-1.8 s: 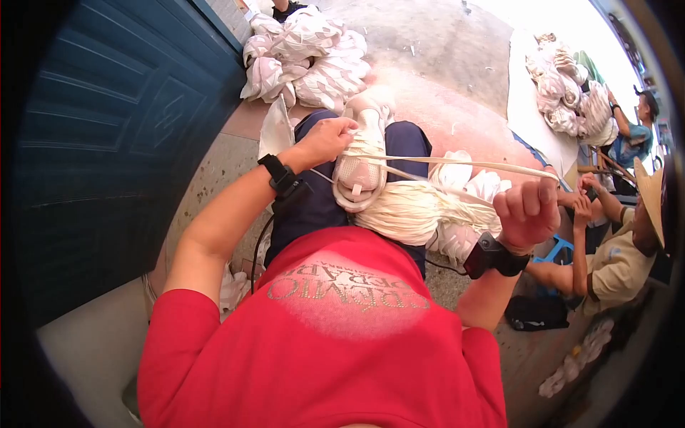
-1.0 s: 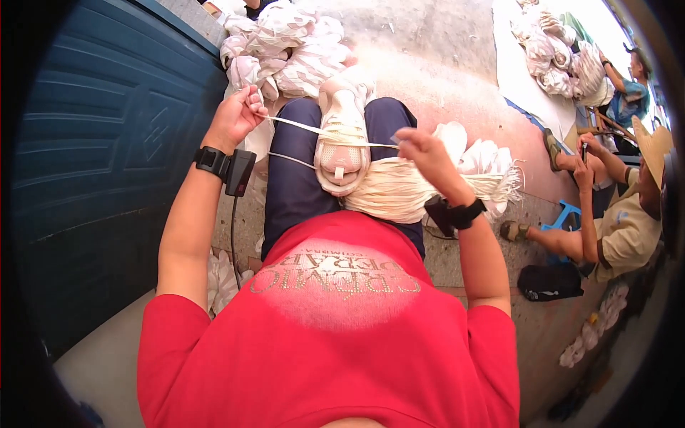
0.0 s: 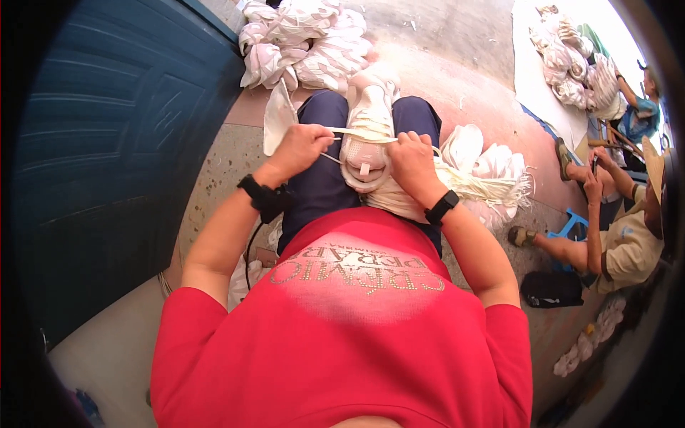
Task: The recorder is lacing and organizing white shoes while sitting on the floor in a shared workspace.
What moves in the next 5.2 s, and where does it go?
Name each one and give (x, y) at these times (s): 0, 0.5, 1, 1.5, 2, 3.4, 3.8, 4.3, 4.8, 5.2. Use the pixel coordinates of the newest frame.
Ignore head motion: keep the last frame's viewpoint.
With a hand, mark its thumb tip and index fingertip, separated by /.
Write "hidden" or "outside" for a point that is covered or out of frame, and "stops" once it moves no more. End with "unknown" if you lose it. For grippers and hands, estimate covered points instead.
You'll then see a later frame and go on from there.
white and pink shoe upper: hidden hidden hidden hidden hidden (345, 140) (369, 142) (372, 133) (358, 118) (356, 108)
left hand: (330, 140)/(331, 138) (336, 141)/(331, 145) (351, 150)/(347, 142) (351, 153)/(350, 148) (300, 99)/(291, 89) (293, 142)/(303, 144) (291, 164)/(290, 149) (349, 185)/(353, 171) (321, 174)/(328, 158) (330, 155)/(334, 129)
right hand: (397, 155)/(395, 155) (395, 151)/(402, 152) (388, 155)/(398, 150) (392, 154)/(396, 160) (410, 91)/(415, 83) (352, 147)/(341, 142) (421, 138)/(405, 130) (421, 145)/(406, 142) (386, 147)/(367, 149) (378, 129)/(373, 126)

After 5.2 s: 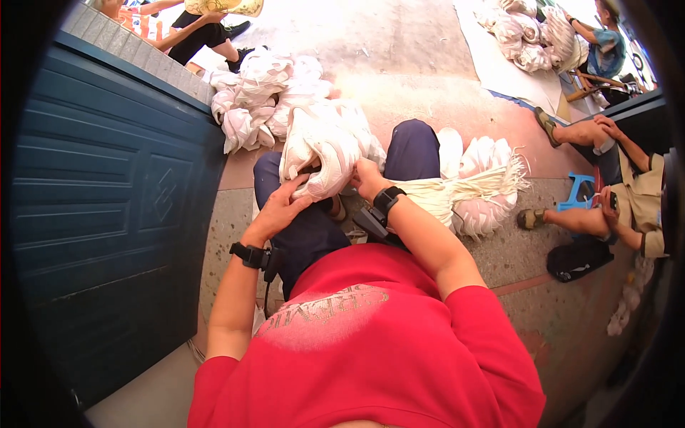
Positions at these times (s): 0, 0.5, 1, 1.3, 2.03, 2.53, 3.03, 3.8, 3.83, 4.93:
white and pink shoe upper: (323, 150) (303, 136) (316, 140) (314, 142) (243, 146) (218, 151) (283, 135) (337, 164) stops
left hand: (307, 199)/(305, 175) (283, 172)/(281, 159) (294, 173)/(294, 157) (294, 173)/(294, 156) (231, 181)/(231, 168) (219, 182)/(217, 172) (292, 194)/(282, 166) (329, 188)/(317, 175) (330, 186)/(317, 173) (341, 171)/(344, 169)
right hand: (352, 162)/(348, 160) (347, 133)/(340, 138) (356, 151)/(359, 148) (354, 148)/(354, 145) (282, 104)/(286, 109) (235, 111)/(252, 103) (331, 115)/(327, 115) (359, 173)/(371, 155) (358, 172)/(370, 155) (387, 182)/(385, 179)

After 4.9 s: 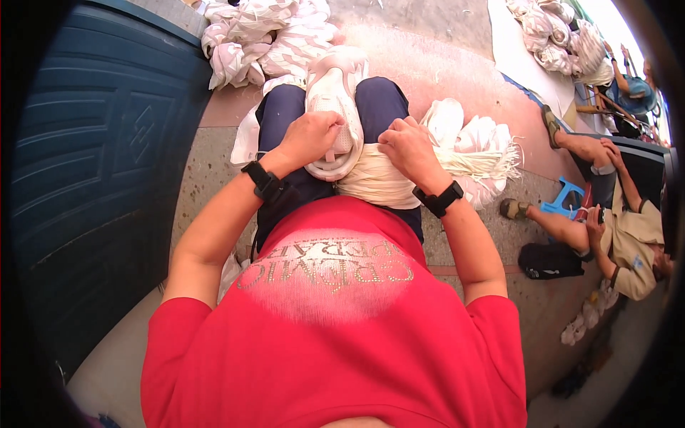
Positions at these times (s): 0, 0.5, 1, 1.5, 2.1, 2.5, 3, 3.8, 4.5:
flat cream shoelace: hidden (377, 141) (370, 96) (424, 70) (333, 100) (338, 100) stops
left hand: (337, 126)/(340, 124) (337, 126)/(342, 122) (370, 125)/(373, 129) (356, 106)/(362, 121) (318, 105)/(319, 106) (332, 104)/(324, 100) stops
right hand: (384, 146)/(383, 142) (392, 135)/(394, 137) (391, 69)/(392, 65) (483, 49)/(488, 48) (340, 104)/(346, 108) (351, 97)/(351, 102) stops

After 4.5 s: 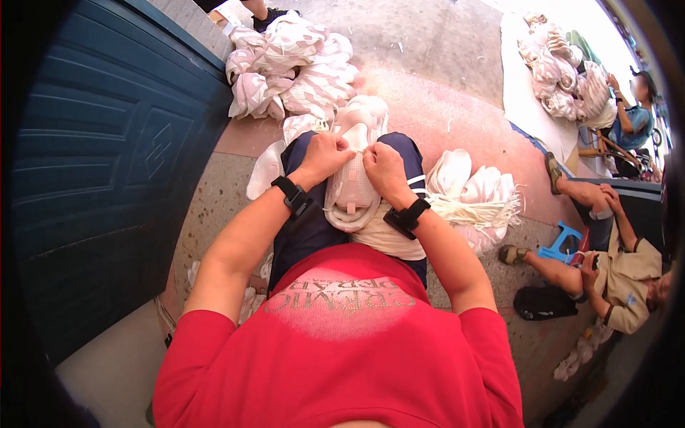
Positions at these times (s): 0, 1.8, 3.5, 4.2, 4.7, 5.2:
white and pink shoe upper: (354, 171) (372, 173) (353, 171) (353, 171) (355, 171) (353, 176)
flat cream shoelace: (360, 152) (380, 153) (353, 150) (353, 153) (354, 156) (348, 158)
left hand: (352, 153)/(344, 148) (81, 191)/(81, 188) (333, 147)/(331, 146) (339, 165)/(329, 155) (334, 160)/(334, 158) (336, 166)/(339, 160)
right hand: (368, 152)/(369, 155) (589, 197)/(585, 199) (378, 154)/(376, 153) (368, 158)/(375, 157) (375, 163)/(373, 160) (367, 171)/(368, 168)

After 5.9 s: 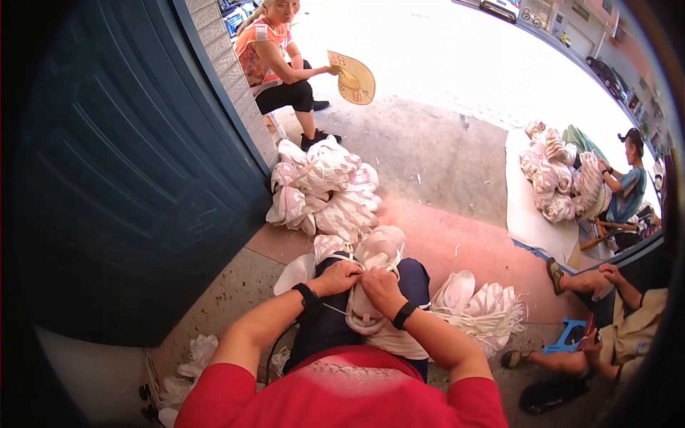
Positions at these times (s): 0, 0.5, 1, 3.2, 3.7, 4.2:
flat cream shoelace: (362, 269) (387, 278) (394, 261) hidden (400, 242) (382, 271)
left hand: (360, 277)/(362, 274) (386, 291)/(388, 286) (391, 267)/(391, 268) (389, 261)/(395, 250) (360, 272)/(361, 271) (210, 165)/(208, 173)
right hand: (366, 281)/(371, 280) (396, 288)/(397, 297) (404, 262)/(395, 256) unknown

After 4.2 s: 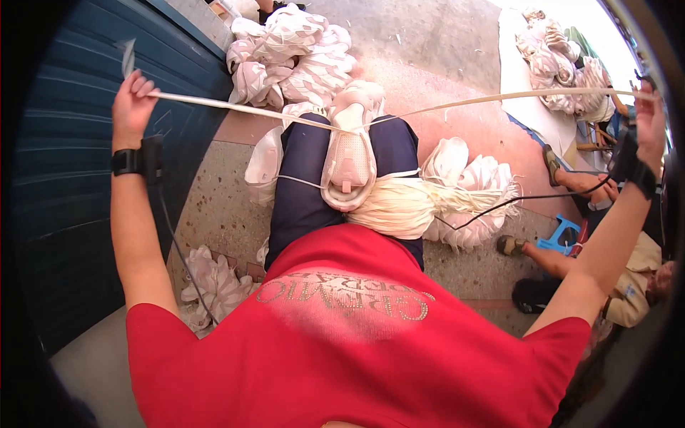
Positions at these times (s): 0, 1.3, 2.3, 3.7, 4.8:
flat cream shoelace: (351, 129) (348, 133) (348, 133) (373, 128) (379, 151)
left hand: (135, 71)/(134, 79) (321, 143)/(320, 141) (331, 142)/(325, 138) (366, 123)/(362, 110) (336, 122)/(337, 114)

